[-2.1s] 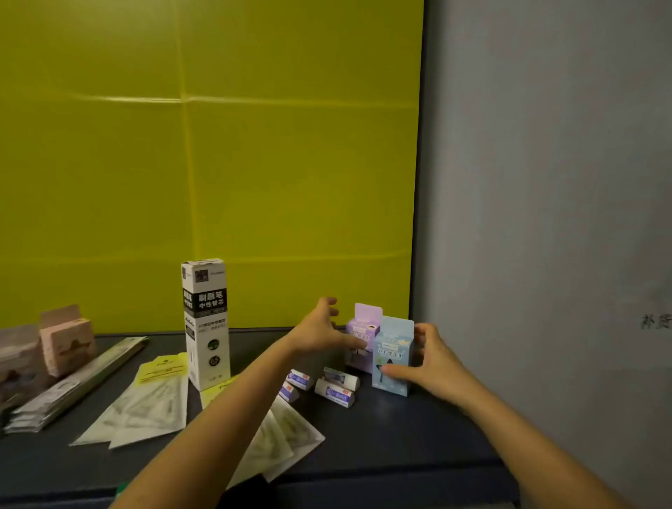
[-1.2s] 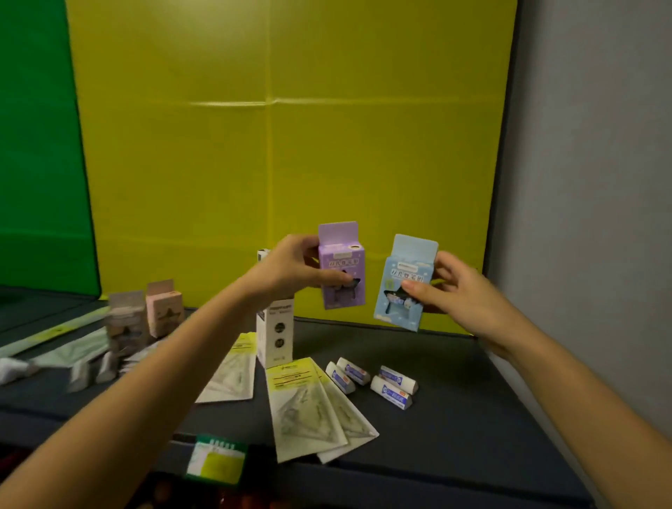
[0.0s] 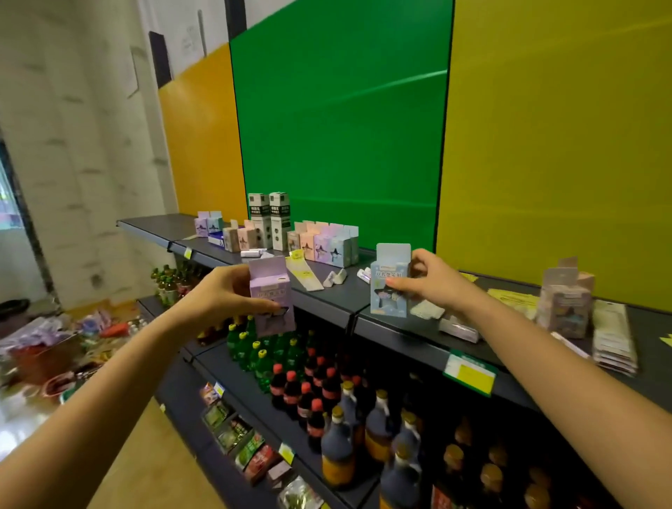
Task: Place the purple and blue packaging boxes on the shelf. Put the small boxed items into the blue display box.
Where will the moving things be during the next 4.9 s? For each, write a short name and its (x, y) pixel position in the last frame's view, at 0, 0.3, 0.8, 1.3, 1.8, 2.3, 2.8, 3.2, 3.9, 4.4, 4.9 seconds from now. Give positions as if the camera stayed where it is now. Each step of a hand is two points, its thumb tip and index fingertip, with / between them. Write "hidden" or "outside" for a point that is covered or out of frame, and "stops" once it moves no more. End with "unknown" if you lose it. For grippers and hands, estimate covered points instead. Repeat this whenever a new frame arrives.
purple star-window box: (272, 299) (271, 248) (303, 237) (314, 247) stops
light blue star-window box: (391, 281) (350, 242) (337, 239) (330, 253) stops
small white and blue boxed eraser: hidden (375, 276) (375, 276) (375, 276) (375, 276) (375, 276) (372, 276) (377, 277) (400, 271) (397, 265) (333, 243)
few white and blue boxed erasers: (335, 278) (335, 278) (335, 278) (335, 278) (335, 278) (335, 278) (334, 281) (345, 285) (381, 263) (334, 245) (289, 228)
left hand: (283, 310)/(282, 284) (276, 253)/(273, 240) (301, 242)/(302, 230) (310, 249)/(307, 234) (309, 249)/(308, 234) (304, 240)/(302, 228) (323, 279)/(344, 275) (332, 289)/(347, 279) (371, 263)/(386, 255) (375, 273)/(380, 270) (290, 230)/(292, 221)
right hand: (383, 277)/(392, 260) (341, 242)/(354, 227) (333, 239)/(345, 226) (325, 250)/(338, 235) (324, 248)/(338, 233) (338, 233)/(348, 225) (356, 271)/(362, 267) (365, 272)/(376, 270) (387, 268)/(391, 264) (388, 266)/(390, 261) (328, 244)/(333, 240)

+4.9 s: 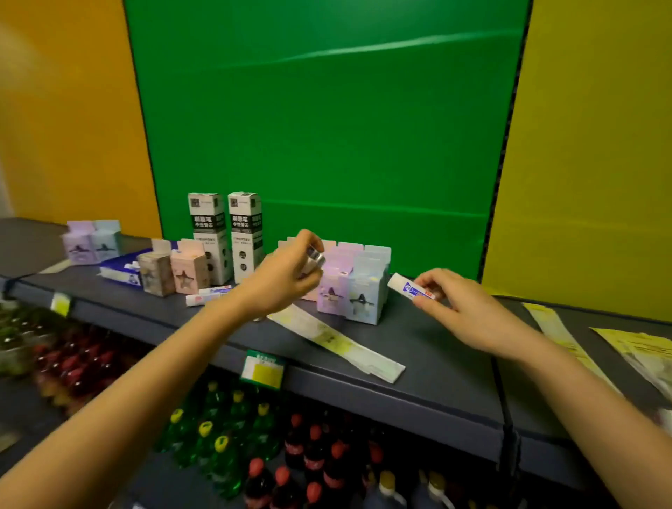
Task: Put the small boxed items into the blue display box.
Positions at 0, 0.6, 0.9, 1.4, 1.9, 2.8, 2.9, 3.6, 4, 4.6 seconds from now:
small white and blue boxed eraser: (411, 289) (148, 287) (70, 272) (83, 218) (151, 223) (184, 248) (185, 249) (179, 245) stops
few white and blue boxed erasers: (312, 261) outside outside outside (91, 231) (161, 233) (162, 233) (158, 231) stops
left hand: (322, 267)/(321, 250) outside outside outside (90, 233)/(99, 225) (157, 236)/(161, 228) (158, 236)/(162, 227) (156, 236)/(156, 227) (153, 236)/(160, 228) (159, 229)/(157, 225)
right hand: (409, 294)/(405, 282) (150, 290)/(152, 286) (71, 274)/(78, 268) (86, 220)/(99, 217) (158, 227)/(166, 224) (190, 253)/(199, 247) (191, 254)/(201, 247) (173, 223)/(177, 231) (155, 232)/(163, 238) (179, 239)/(188, 239)

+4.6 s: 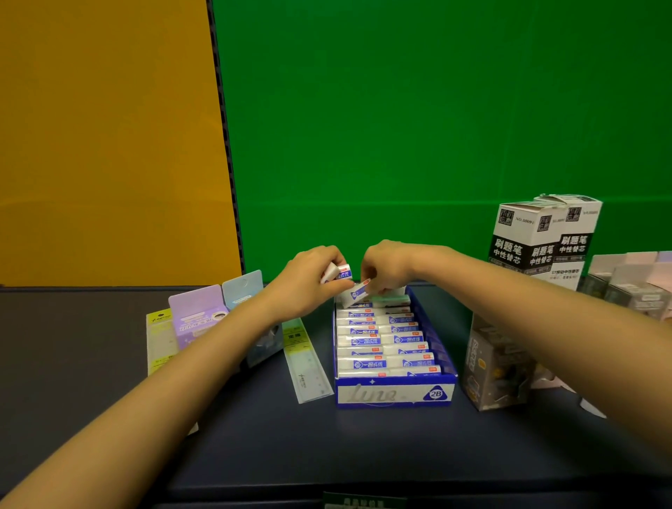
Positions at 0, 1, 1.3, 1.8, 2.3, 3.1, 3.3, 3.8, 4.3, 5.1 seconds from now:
few white and blue boxed erasers: (337, 274) (333, 274) (332, 273) (331, 273) (333, 275) (338, 271) (349, 279) (363, 302) (364, 308) (365, 308)
left hand: (355, 279)/(345, 272) (351, 279)/(340, 273) (350, 280)/(339, 273) (350, 280)/(337, 273) (354, 286)/(343, 278) (353, 278)/(344, 264) (359, 282)/(353, 284) (365, 302)/(367, 293) (368, 302)/(371, 292) (360, 309)/(364, 305)
right hand: (364, 288)/(362, 284) (365, 292)/(357, 287) (363, 297)/(356, 290) (365, 297)/(356, 293) (359, 258)/(348, 272) (386, 275)/(384, 279) (391, 288)/(388, 285) (401, 305)/(395, 294) (396, 307)/(390, 294) (398, 304)/(389, 289)

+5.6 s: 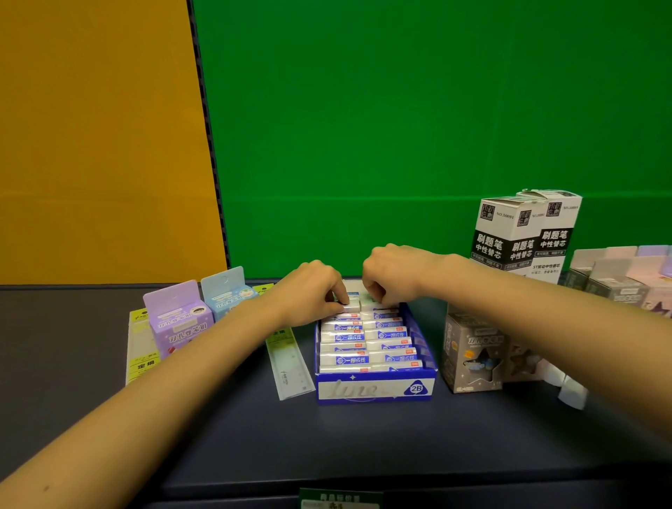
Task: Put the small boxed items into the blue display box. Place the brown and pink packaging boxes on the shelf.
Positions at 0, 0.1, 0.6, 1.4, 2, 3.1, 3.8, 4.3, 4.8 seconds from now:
brown star-window box: (472, 353) (472, 353) (472, 353) (478, 342) (665, 301) (659, 318) (654, 318) stops
pink star-window box: (523, 358) (523, 358) (523, 358) (534, 331) outside outside stops
few white and blue boxed erasers: (350, 304) (350, 305) (386, 305) hidden hidden hidden hidden hidden hidden
left hand: (344, 305)/(348, 301) (344, 305)/(348, 303) (403, 289)/(400, 285) (488, 347)/(468, 300) (668, 313)/(638, 269) (659, 318)/(633, 282) (659, 322)/(621, 281) stops
right hand: (382, 288)/(377, 294) (382, 291)/(377, 297) (424, 251)/(407, 256) (525, 339)/(529, 298) outside outside outside outside outside

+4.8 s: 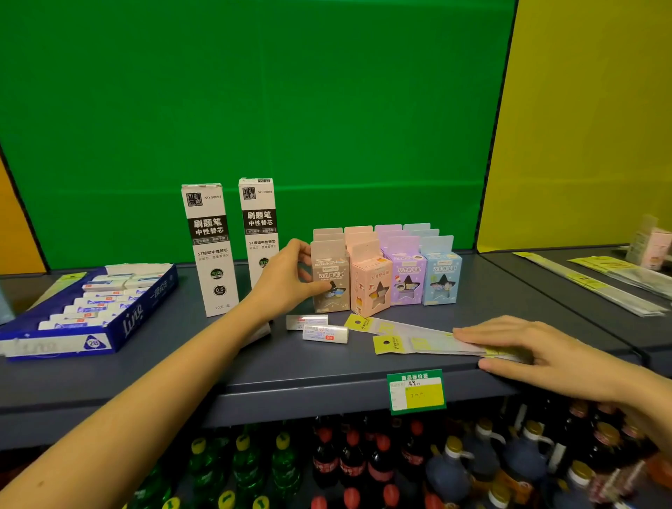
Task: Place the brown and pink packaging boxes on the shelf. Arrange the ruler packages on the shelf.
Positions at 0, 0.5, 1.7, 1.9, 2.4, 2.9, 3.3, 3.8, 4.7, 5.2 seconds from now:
clear ruler packages with yellow tops: (441, 342) (445, 342) (454, 296) (452, 295) (443, 302) (446, 295) (438, 294) (536, 276) (628, 265) (570, 274)
bunch of white boxed erasers: (257, 334) (257, 334) (257, 334) (260, 324) (267, 317) (320, 323) (331, 323) (373, 291) (560, 264) (553, 263)
left hand: (334, 283)/(317, 251) (379, 286)/(364, 240) (292, 333)/(270, 303) (267, 332)/(258, 306) (270, 343)/(260, 316) (327, 333)/(314, 318) (330, 339)/(322, 313) (392, 319)/(377, 304) (578, 281)/(569, 271) (570, 281)/(570, 270)
right hand: (480, 363)/(446, 334) (489, 355)/(451, 336) (501, 324)/(491, 310) (504, 331)/(495, 313) (491, 336)/(482, 317) (490, 335)/(484, 325) (482, 333)/(490, 332) (593, 317)/(560, 283) (621, 268)/(630, 272) (581, 279)/(575, 271)

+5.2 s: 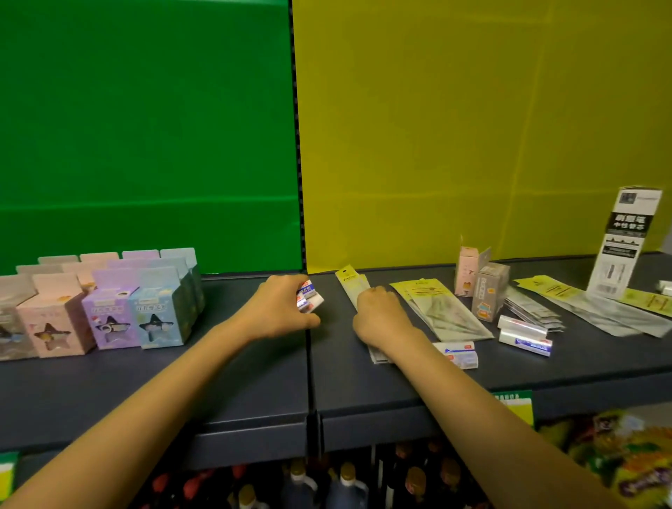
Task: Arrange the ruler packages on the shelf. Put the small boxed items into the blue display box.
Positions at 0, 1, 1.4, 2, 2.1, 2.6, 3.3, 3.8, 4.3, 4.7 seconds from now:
clear ruler packages with yellow tops: (362, 304) (384, 329) (384, 329) (384, 329) (384, 329) (384, 329) (384, 329) hidden hidden hidden
bunch of white boxed erasers: (308, 297) (352, 310) (376, 307) (394, 309) (394, 310) (367, 320) outside hidden outside outside
handful of white boxed erasers: (458, 355) (448, 358) (479, 334) (519, 335) (518, 338) (506, 326) (198, 353) outside outside outside
left hand: (318, 319)/(308, 308) (365, 332)/(357, 319) (386, 332)/(381, 319) (403, 333)/(397, 319) (403, 334)/(398, 320) (381, 341)/(380, 329) outside unknown
right hand: (359, 312)/(367, 301) (440, 370)/(433, 348) (471, 339)/(462, 329) (518, 352)/(529, 337) (515, 356)/(528, 337) (496, 330)/(500, 309) (180, 381)/(181, 363) outside outside outside

